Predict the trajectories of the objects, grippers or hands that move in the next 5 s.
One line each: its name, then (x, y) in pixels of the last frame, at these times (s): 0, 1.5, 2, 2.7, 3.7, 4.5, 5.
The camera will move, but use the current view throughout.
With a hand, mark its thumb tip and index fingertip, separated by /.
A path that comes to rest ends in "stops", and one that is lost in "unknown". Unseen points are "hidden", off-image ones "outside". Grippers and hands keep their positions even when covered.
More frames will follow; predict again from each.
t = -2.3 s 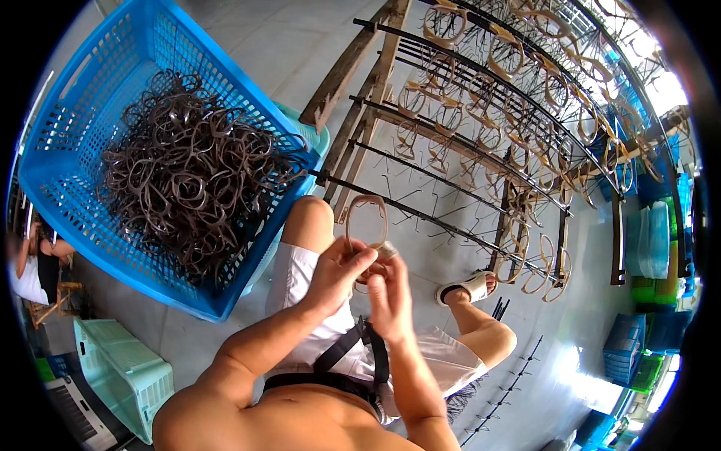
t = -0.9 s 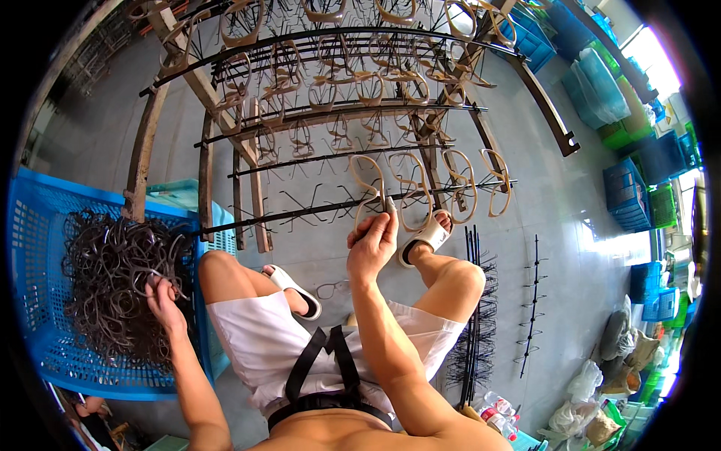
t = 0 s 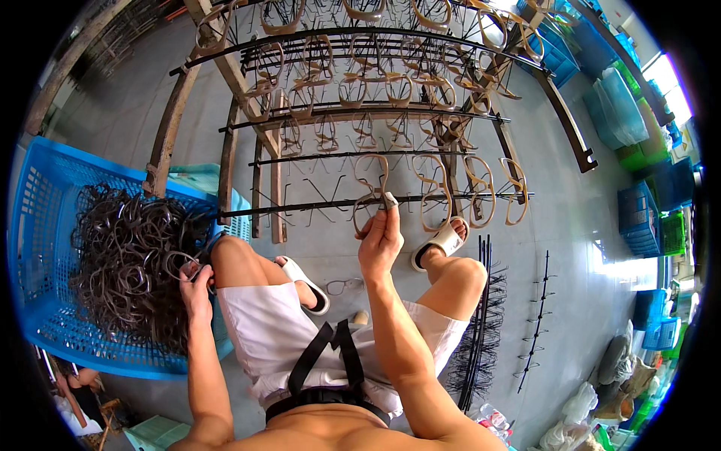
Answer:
brown eyeglass frame: (184, 268) (246, 297) (343, 199) (333, 194) (327, 197) stops
brown eyeglass frame: hidden (183, 306) (195, 285) (186, 288) (223, 297) (295, 201) (282, 198)
brown eyeglass frame: hidden (199, 268) (170, 283) (170, 281) (181, 293) (197, 280) (201, 281)
left hand: (206, 268)/(197, 259) (208, 315)/(214, 313) (194, 290)/(194, 278) (186, 281)/(187, 284) (162, 291)/(187, 282) (203, 276)/(213, 275) (205, 281)/(207, 278)
right hand: (380, 213)/(382, 200) (260, 285)/(254, 293) (358, 206)/(360, 199) (349, 206)/(344, 197) (307, 242)/(326, 218) (304, 216)/(311, 201) (289, 215)/(294, 204)

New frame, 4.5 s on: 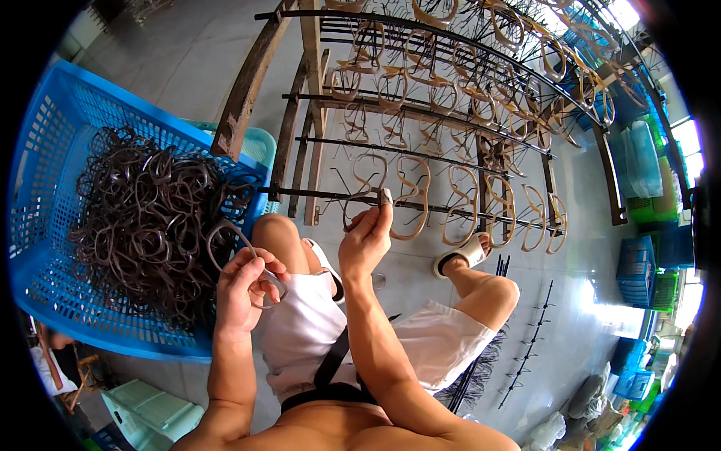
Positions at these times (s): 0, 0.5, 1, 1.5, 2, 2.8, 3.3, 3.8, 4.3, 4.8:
brown eyeglass frame: (365, 192) (352, 186) (341, 190) (350, 190) (355, 210) stops
brown eyeglass frame: (246, 262) (249, 263) (248, 252) (244, 256) (286, 280) (582, 244) (542, 221) (542, 219) stops
left hand: (255, 258)/(267, 259) (255, 264)/(258, 262) (258, 255)/(254, 251) (252, 262)/(251, 259) (285, 287)/(288, 276) (224, 190)/(224, 174) (215, 204)/(211, 179) (214, 205)/(192, 181) (226, 203)/(212, 182) (229, 209)/(216, 182)
right hand: (373, 209)/(381, 195) (358, 206)/(363, 194) (347, 207)/(358, 189) (361, 206)/(361, 194) (348, 268)/(358, 260) (584, 256)/(581, 250) (552, 230)/(549, 226) (551, 229)/(549, 221) (543, 230)/(544, 219) (543, 228)/(543, 219)

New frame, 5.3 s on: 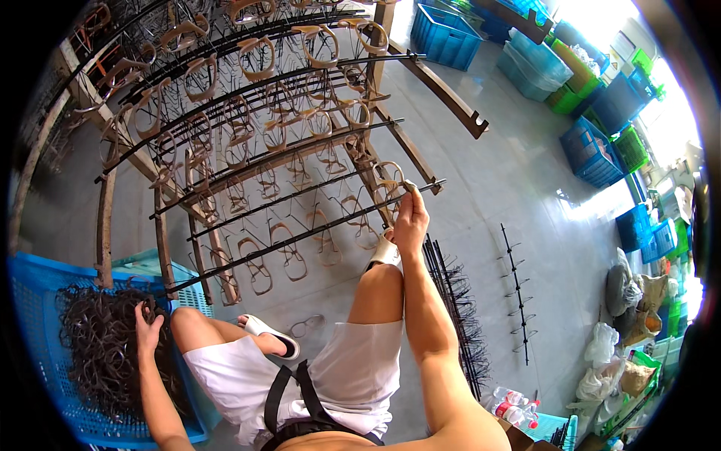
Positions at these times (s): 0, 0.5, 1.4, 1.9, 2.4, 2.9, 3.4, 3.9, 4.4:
brown eyeglass frame: (391, 194) (413, 188) hidden hidden (392, 193) stops
brown eyeglass frame: hidden hidden (109, 368) (131, 344) (145, 340) (183, 330) (381, 206) (363, 201) (361, 199)
left hand: (159, 318)/(144, 301) (104, 309)/(99, 315) (118, 363)/(114, 371) (140, 355)/(124, 343) (146, 379)/(128, 349) (210, 381)/(194, 363) (221, 375)/(210, 358) (107, 340)/(89, 334) (97, 333)/(83, 328)
right hand: (406, 195)/(406, 186) (422, 184)/(426, 181) (145, 288)/(141, 281) (145, 341)/(134, 337) (161, 317)/(152, 316) (199, 340)/(201, 323) (398, 222)/(395, 214) (384, 210)/(378, 206) (379, 206)/(373, 203)

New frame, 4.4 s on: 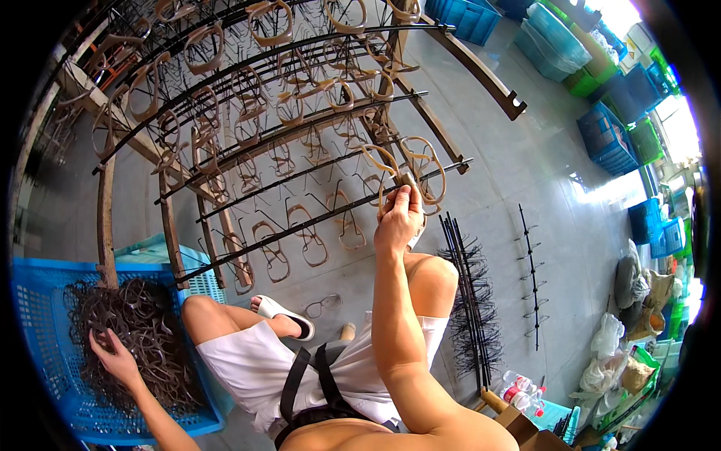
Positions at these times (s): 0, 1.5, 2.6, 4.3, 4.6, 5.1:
brown eyeglass frame: (385, 178) (365, 191) (364, 191) (384, 189) stops
brown eyeglass frame: hidden hidden hidden (128, 329) (135, 348) (152, 360)
left hand: (106, 332)/(91, 328) (140, 330)/(112, 310) (149, 328)/(123, 309) (119, 336)/(117, 336) (139, 354)/(138, 354) (139, 351)/(139, 349)
right hand: (405, 187)/(398, 183) (383, 198)/(384, 187) (382, 196)/(383, 186) (215, 323)/(207, 314) (160, 369)/(158, 340) (185, 357)/(179, 347)

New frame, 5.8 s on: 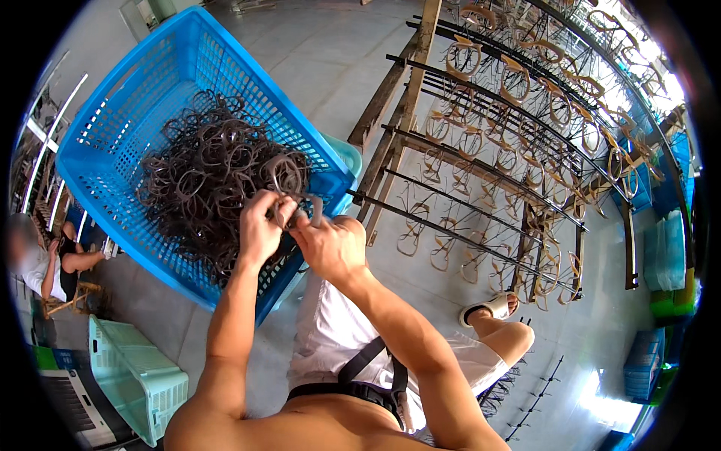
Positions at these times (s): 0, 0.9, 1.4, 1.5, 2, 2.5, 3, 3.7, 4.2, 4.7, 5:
brown eyeglass frame: (299, 206) (531, 259) (524, 255) (523, 254) (514, 249) (518, 254) (526, 255) stops
brown eyeglass frame: hidden (281, 187) (347, 251) (353, 249) (353, 263) (366, 271) (415, 282) (497, 244) (493, 242) (481, 237) (484, 241)
brown eyeglass frame: hidden hidden (352, 246) (359, 245) (356, 240) (381, 256) (381, 263) (392, 254) (392, 253) (397, 257) (402, 259)
left hand: (290, 205)/(284, 201) (273, 178)/(278, 176) (344, 252)/(346, 244) (346, 252)/(348, 244) (346, 250)/(349, 240) (364, 265)/(364, 256) (390, 261)/(388, 256) (380, 267)/(383, 261) (379, 267)/(382, 261) (385, 269)/(385, 266) (390, 269)/(391, 266)
right hand: (300, 236)/(309, 227) (537, 273)/(530, 271) (530, 266)/(527, 259) (530, 266)/(527, 258) (517, 262)/(516, 253) (520, 266)/(522, 258) (447, 291)/(441, 284) (499, 257)/(493, 253) (496, 256)/(499, 247) (481, 253)/(487, 243) (483, 252)/(488, 244)

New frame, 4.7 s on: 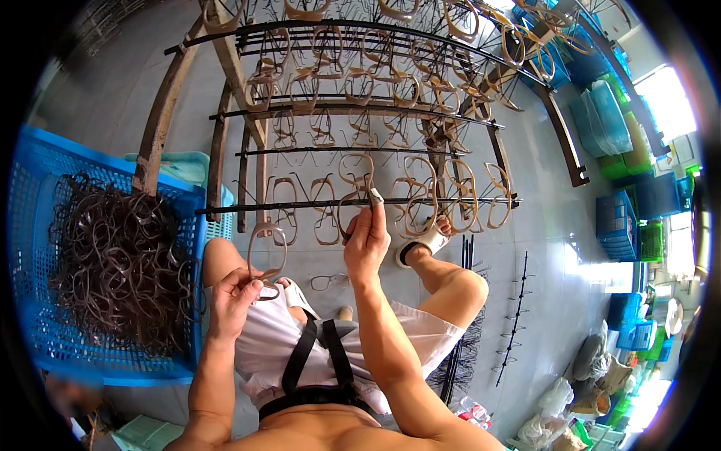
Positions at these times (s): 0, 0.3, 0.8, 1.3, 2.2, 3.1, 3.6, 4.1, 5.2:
brown eyeglass frame: (267, 263) (271, 264) (278, 272) (283, 273) (299, 320) (329, 198) (327, 194) (326, 194) (320, 193)
brown eyeglass frame: hidden hidden hidden hidden hidden (183, 269) (194, 288) (192, 288) (187, 277)
left hand: (259, 283)/(261, 277) (262, 283)/(265, 277) (267, 289)/(275, 281) (272, 291)/(280, 283) (288, 328)/(288, 320) (186, 276)/(177, 265) (185, 279)/(186, 282) (184, 282)/(185, 281) (177, 276)/(180, 274)
right hand: (366, 211)/(370, 196) (368, 209)/(372, 195) (375, 205)/(381, 192) (374, 206)/(379, 193) (339, 262)/(363, 228) (336, 197)/(341, 186) (340, 197)/(332, 197) (340, 199)/(330, 201) (332, 203)/(324, 203)

